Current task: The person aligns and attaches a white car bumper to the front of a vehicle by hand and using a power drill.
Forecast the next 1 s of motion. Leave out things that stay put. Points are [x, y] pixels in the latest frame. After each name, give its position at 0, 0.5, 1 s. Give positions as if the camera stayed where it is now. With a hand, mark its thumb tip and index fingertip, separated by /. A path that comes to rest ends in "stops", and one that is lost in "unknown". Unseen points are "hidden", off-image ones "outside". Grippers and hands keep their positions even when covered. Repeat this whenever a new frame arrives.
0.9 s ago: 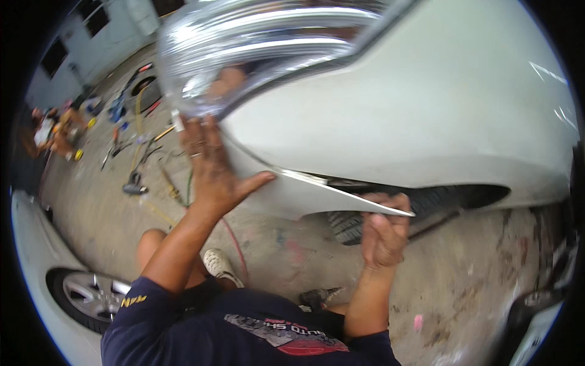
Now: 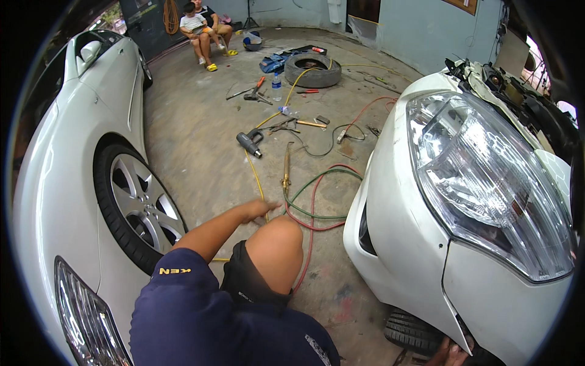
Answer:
left hand: [283, 202]/[273, 213] [271, 243]/[276, 257] [267, 231]/[272, 247]
right hand: [454, 347]/[472, 330] [458, 350]/[474, 332] [450, 356]/[459, 341]

